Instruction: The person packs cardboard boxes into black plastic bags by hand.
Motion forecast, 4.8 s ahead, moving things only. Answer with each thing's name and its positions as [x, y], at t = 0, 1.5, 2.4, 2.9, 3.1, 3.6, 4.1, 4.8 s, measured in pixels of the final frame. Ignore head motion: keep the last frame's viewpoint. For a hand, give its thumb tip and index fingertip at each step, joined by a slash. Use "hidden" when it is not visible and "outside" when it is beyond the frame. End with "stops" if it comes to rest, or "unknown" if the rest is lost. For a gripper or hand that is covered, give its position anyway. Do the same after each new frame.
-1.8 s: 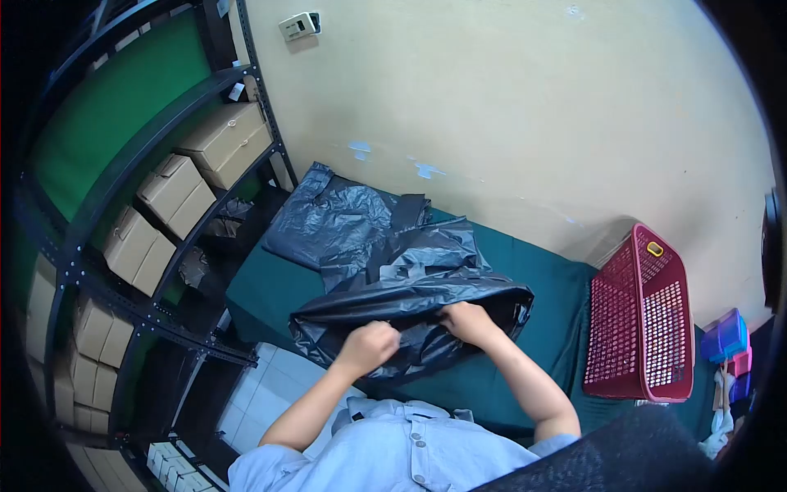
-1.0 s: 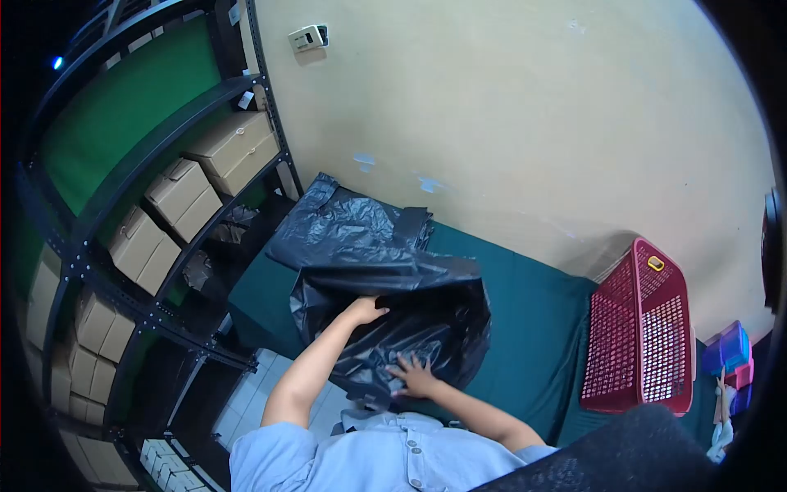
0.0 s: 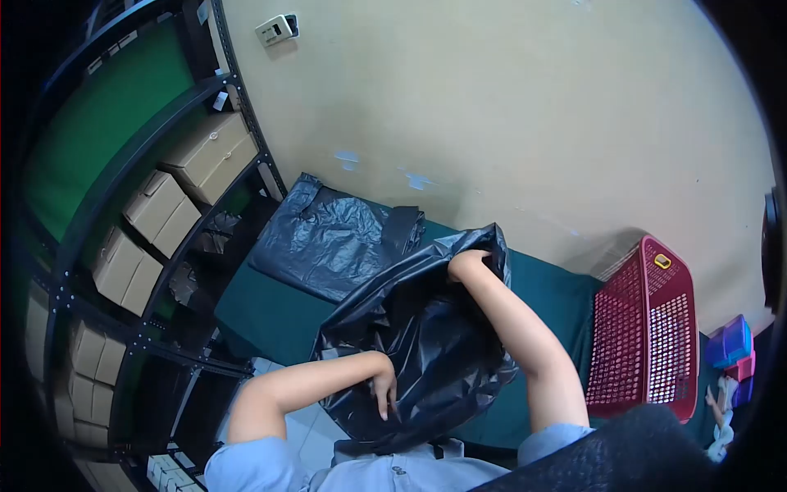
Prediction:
black plastic bag: [418, 341] [439, 359] [440, 345] [433, 343] [412, 344] hidden hidden hidden
left hand: [380, 414]/[390, 402] [412, 344]/[419, 333] [408, 347]/[417, 310] [383, 355]/[385, 334] [254, 363]/[244, 342] [105, 442]/[94, 433] unknown
right hand: [447, 278]/[458, 260] [461, 332]/[458, 326] [458, 425]/[436, 409] [444, 357]/[434, 324] [384, 368]/[372, 331] [141, 390]/[122, 365] unknown

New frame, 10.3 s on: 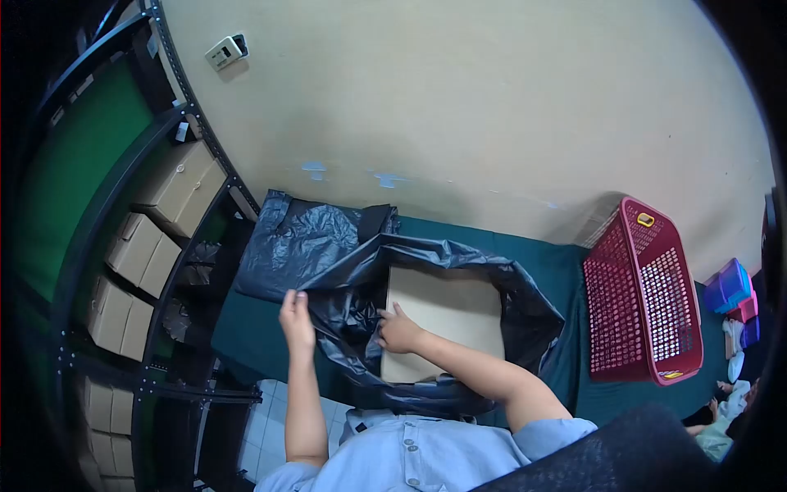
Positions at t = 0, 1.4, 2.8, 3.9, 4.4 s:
black plastic bag: [424, 322] [445, 331] stops
cardboard box with round sticker: [443, 322] [451, 336] stops
left hand: [306, 295]/[306, 296] [299, 385]/[306, 378] unknown
right hand: [379, 341]/[386, 334] [470, 433]/[470, 422] unknown

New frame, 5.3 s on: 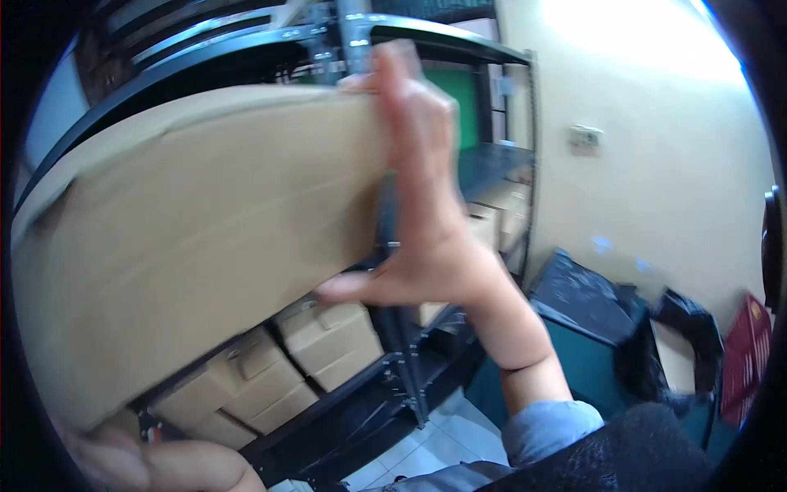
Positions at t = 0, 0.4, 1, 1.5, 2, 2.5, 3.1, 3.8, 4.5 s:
black plastic bag: [670, 351] [670, 351] [670, 351] [670, 351] [670, 351] [670, 351] [670, 351] [677, 360] [714, 338]
cardboard box with round sticker: [203, 240] [720, 322] [744, 293] [715, 323] [697, 337] [689, 343] stops

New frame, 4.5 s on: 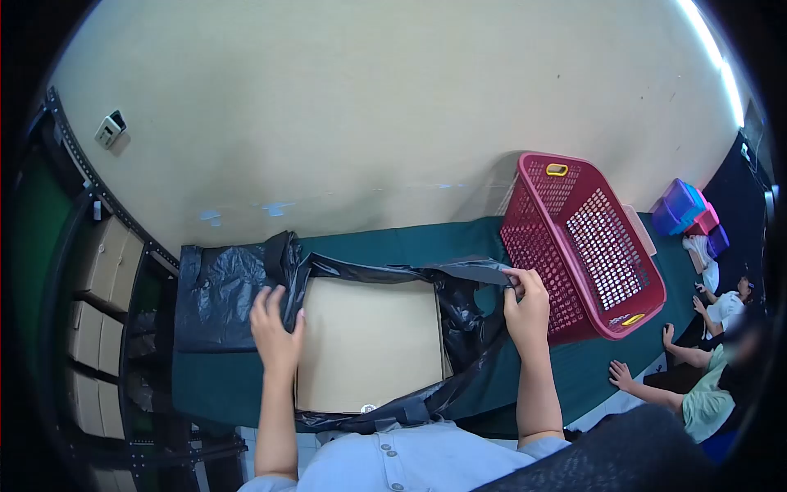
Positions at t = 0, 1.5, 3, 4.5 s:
black plastic bag: [393, 344] [382, 331] [345, 363] [313, 333]
cardboard box with round sticker: [371, 344] [376, 338] [380, 343] [346, 343]
left hand: [302, 317]/[282, 293] [326, 402]/[302, 373] [219, 401]/[232, 384] [224, 368]/[199, 346]
right hand: [512, 288]/[510, 273] [424, 343]/[439, 315] [424, 343]/[439, 309] [253, 343]/[259, 332]

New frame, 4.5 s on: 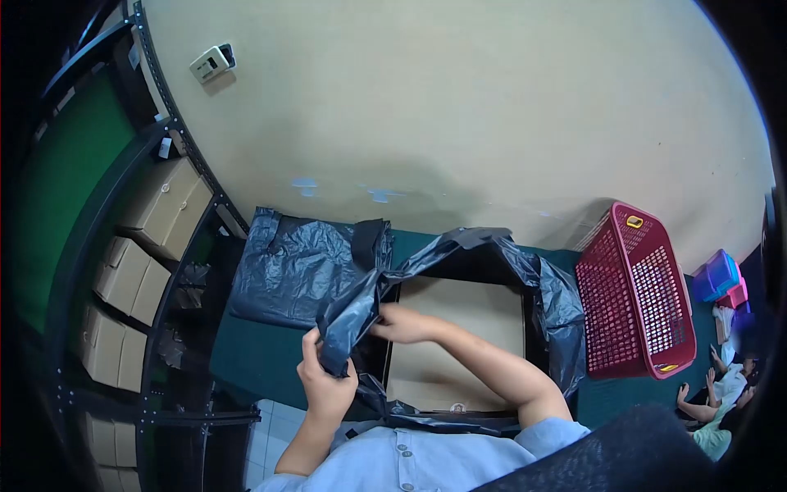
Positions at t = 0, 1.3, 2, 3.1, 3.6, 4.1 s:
left hand: [343, 357]/[322, 329] [392, 424]/[402, 402] outside/[396, 480] unknown
right hand: [366, 331]/[367, 320] [483, 418]/[462, 386] [497, 404]/[482, 387] unknown

